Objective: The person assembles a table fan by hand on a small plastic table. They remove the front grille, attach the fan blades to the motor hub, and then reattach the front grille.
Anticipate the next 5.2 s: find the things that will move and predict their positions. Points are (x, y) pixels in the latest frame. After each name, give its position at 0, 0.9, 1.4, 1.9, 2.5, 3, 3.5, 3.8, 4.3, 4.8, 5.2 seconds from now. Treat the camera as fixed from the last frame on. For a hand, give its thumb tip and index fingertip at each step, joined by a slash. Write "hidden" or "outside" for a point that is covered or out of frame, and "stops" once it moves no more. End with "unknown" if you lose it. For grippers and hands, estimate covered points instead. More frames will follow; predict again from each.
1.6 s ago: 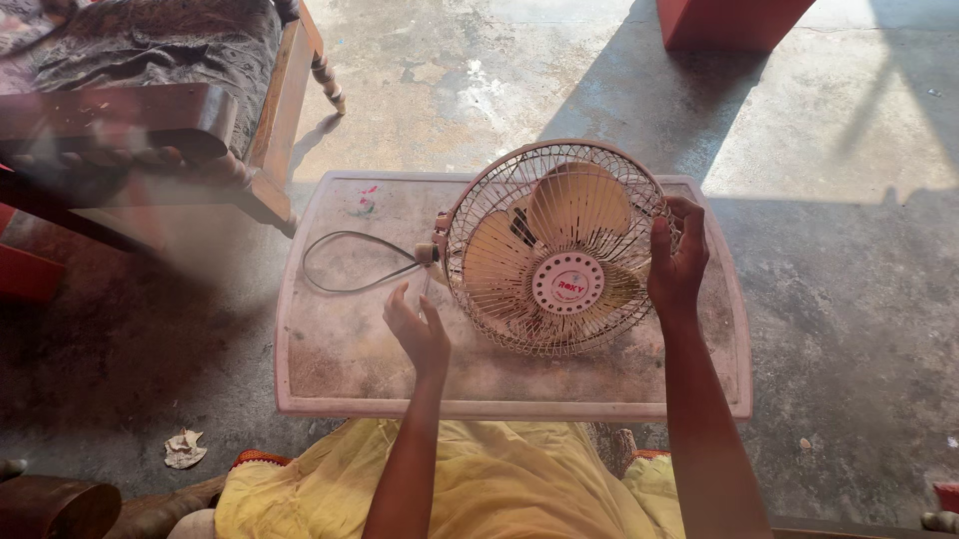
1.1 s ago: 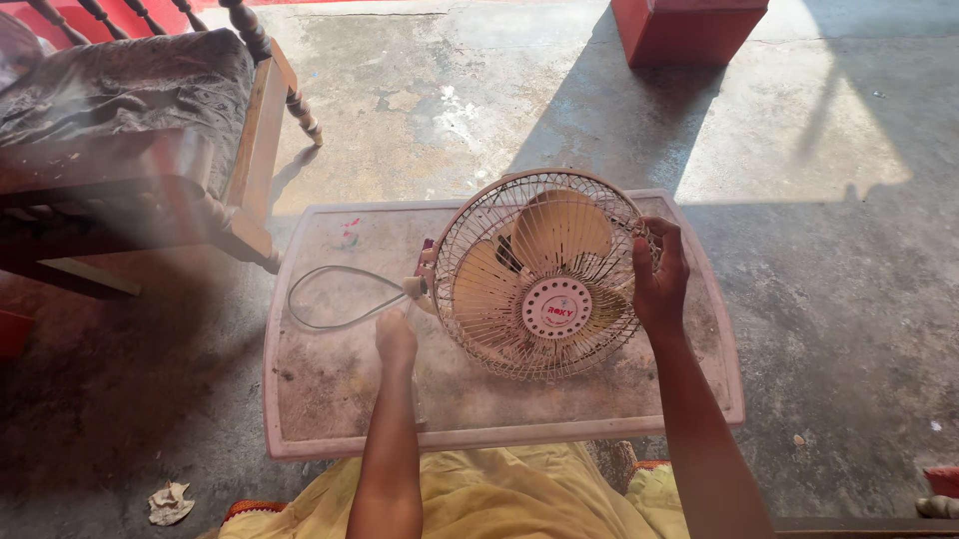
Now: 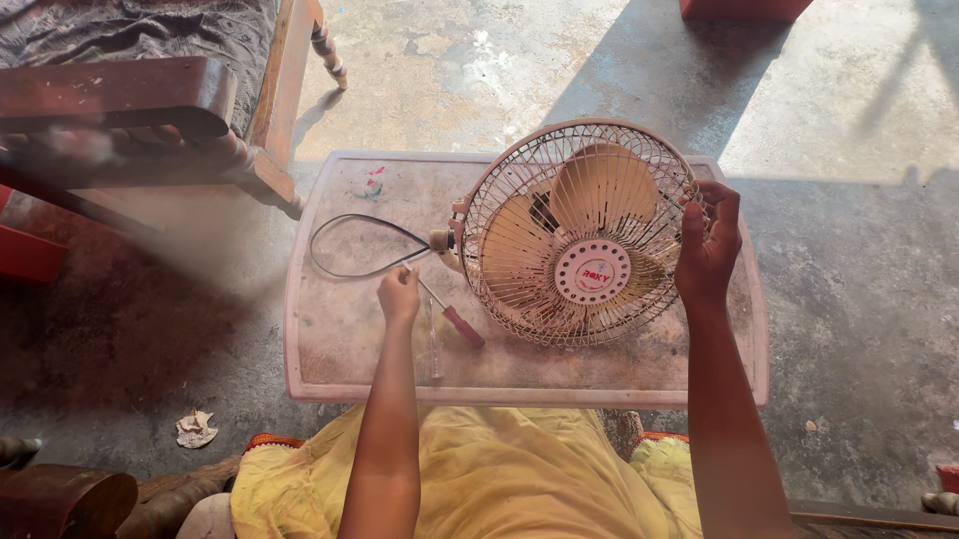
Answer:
table fan: (577, 234) (573, 234) (571, 235) (588, 236) (586, 238) (579, 244) (564, 249) (563, 238) (564, 250) (569, 248) (572, 247)
clear-handled screwdriver: (435, 347) (448, 289) (384, 272) (512, 196) (557, 190) (598, 167) (501, 118) (490, 151) (470, 180) stops
red-handled screwdriver: (448, 311) hidden hidden (423, 323) stops
plastic grille rim ring: (580, 229) (576, 229) (574, 230) (592, 230) (587, 225) (581, 227) (567, 220) (569, 210) stops
left hand: (418, 266)/(409, 272) (475, 305)/(443, 297) (400, 269)/(414, 270) (515, 180)/(549, 189) (564, 175)/(583, 144) (567, 202)/(578, 157) (582, 276)/(584, 214) (558, 282)/(556, 230) (439, 264)/(424, 244) (497, 283)/(435, 228) (509, 284)/(461, 209)
right hand: (692, 204)/(698, 191) (686, 201)/(693, 189) (681, 203)/(687, 191) (682, 217)/(692, 197) (629, 245)/(654, 223) (622, 204)/(628, 193) (524, 113)/(519, 96) (502, 119)/(501, 123) (479, 160)/(478, 156) (475, 175)/(470, 165) (477, 168)/(469, 163)

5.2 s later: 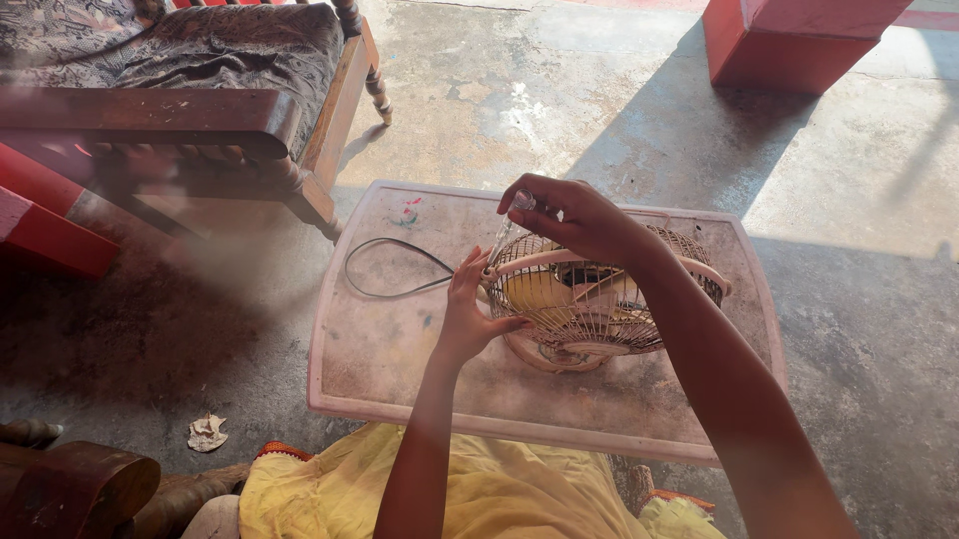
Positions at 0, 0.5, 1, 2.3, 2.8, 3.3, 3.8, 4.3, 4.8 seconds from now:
left hand: (532, 325)/(491, 249) (532, 327)/(496, 255) (532, 326)/(496, 254) (528, 321)/(489, 257) (524, 320)/(497, 227) (524, 320)/(508, 235) stops
right hand: (513, 214)/(506, 209) (517, 223)/(509, 218) (520, 229)/(509, 224) (493, 218)/(497, 207) (508, 214)/(499, 210) (497, 224)/(499, 222) (517, 232)/(505, 213) (509, 229)/(505, 227) (499, 227)/(501, 212)

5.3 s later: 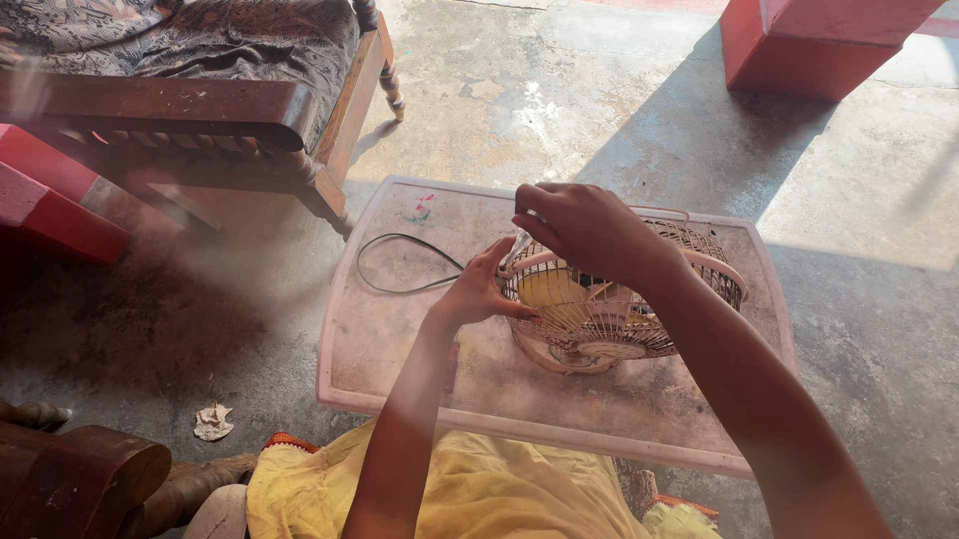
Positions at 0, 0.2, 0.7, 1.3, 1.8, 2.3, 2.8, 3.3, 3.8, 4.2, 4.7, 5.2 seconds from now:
right hand: (514, 222)/(530, 216) (529, 221)/(527, 220) (516, 209)/(531, 205) (526, 226)/(549, 210) (510, 217)/(538, 212) (543, 230)/(535, 226) (521, 214)/(546, 216) (520, 236)/(516, 226) (512, 221)/(525, 217) (512, 212)/(546, 208) (519, 235)/(520, 230) (512, 231)/(530, 224)

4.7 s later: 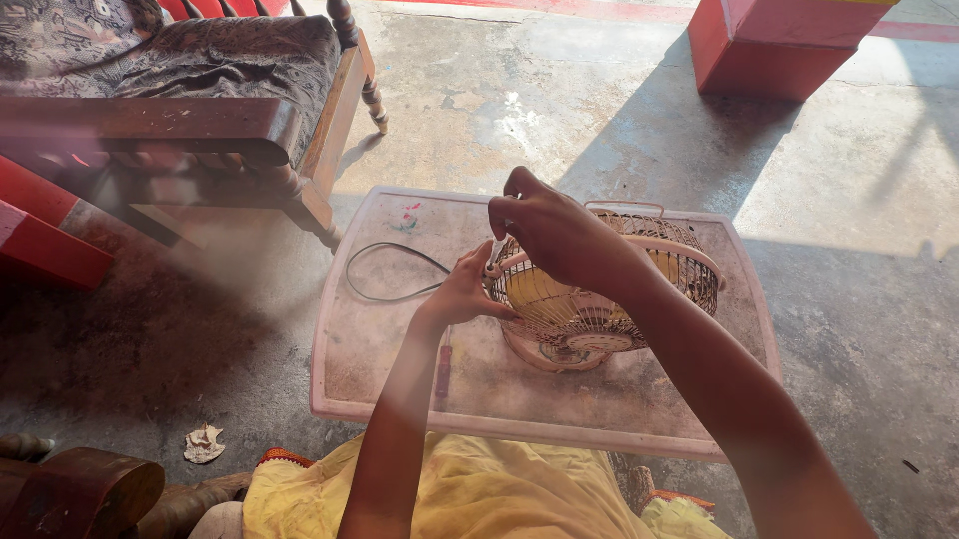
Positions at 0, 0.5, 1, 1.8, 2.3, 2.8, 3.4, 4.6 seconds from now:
right hand: (498, 230)/(500, 225) (492, 227)/(509, 220) (496, 219)/(523, 209) (500, 229)/(508, 219) (505, 219)/(520, 213) (495, 211)/(527, 214) (494, 219)/(502, 213) (504, 198)/(532, 214)

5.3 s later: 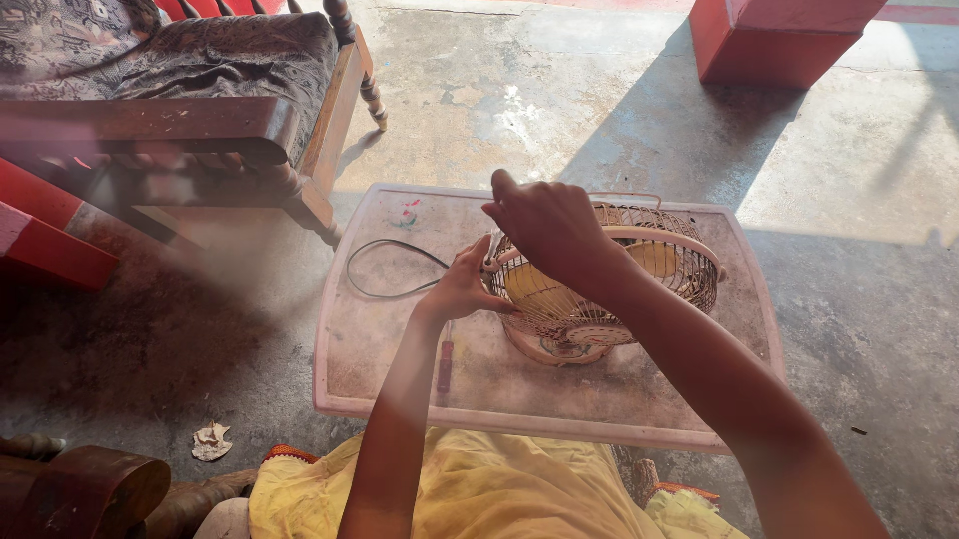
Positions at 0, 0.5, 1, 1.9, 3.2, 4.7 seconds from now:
clear-handled screwdriver: (499, 238) (503, 235) (499, 239) (500, 235) (501, 236) (826, 259)
right hand: (485, 211)/(511, 203) (489, 201)/(524, 201) (487, 212)/(507, 196) (491, 212)/(519, 206) (488, 212)/(514, 209) (868, 254)/(864, 245)

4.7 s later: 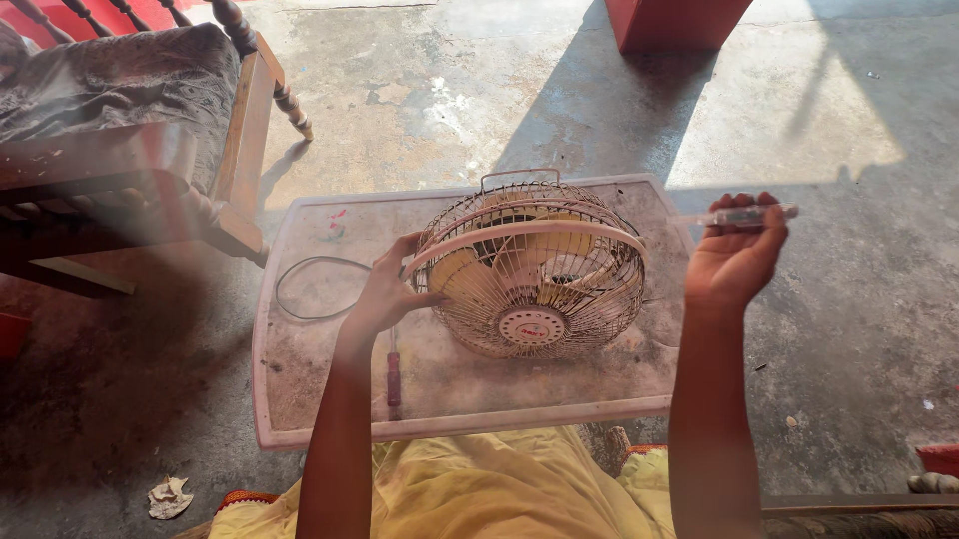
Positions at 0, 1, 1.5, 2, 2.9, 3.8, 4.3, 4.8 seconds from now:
clear-handled screwdriver: (731, 219) (696, 244) (743, 241) (718, 250) (673, 265) (666, 277) (743, 306) (705, 330)
plastic grille rim ring: (527, 247) (549, 257) (584, 264) (566, 262) (543, 275) (542, 279) (639, 283) (632, 295)
left hand: (451, 303)/(423, 235) (452, 306)/(423, 236) (453, 307)/(424, 237) (453, 307)/(426, 234) (451, 317)/(420, 235) (455, 329)/(427, 218) (457, 325)/(425, 217) (454, 320)/(422, 214)
right hand: (766, 210)/(762, 201) (670, 241)/(669, 226) (713, 219)/(719, 212) (685, 229)/(691, 223) (659, 253)/(662, 244) (658, 262)/(658, 259) (754, 284)/(758, 280) (711, 307)/(710, 310)

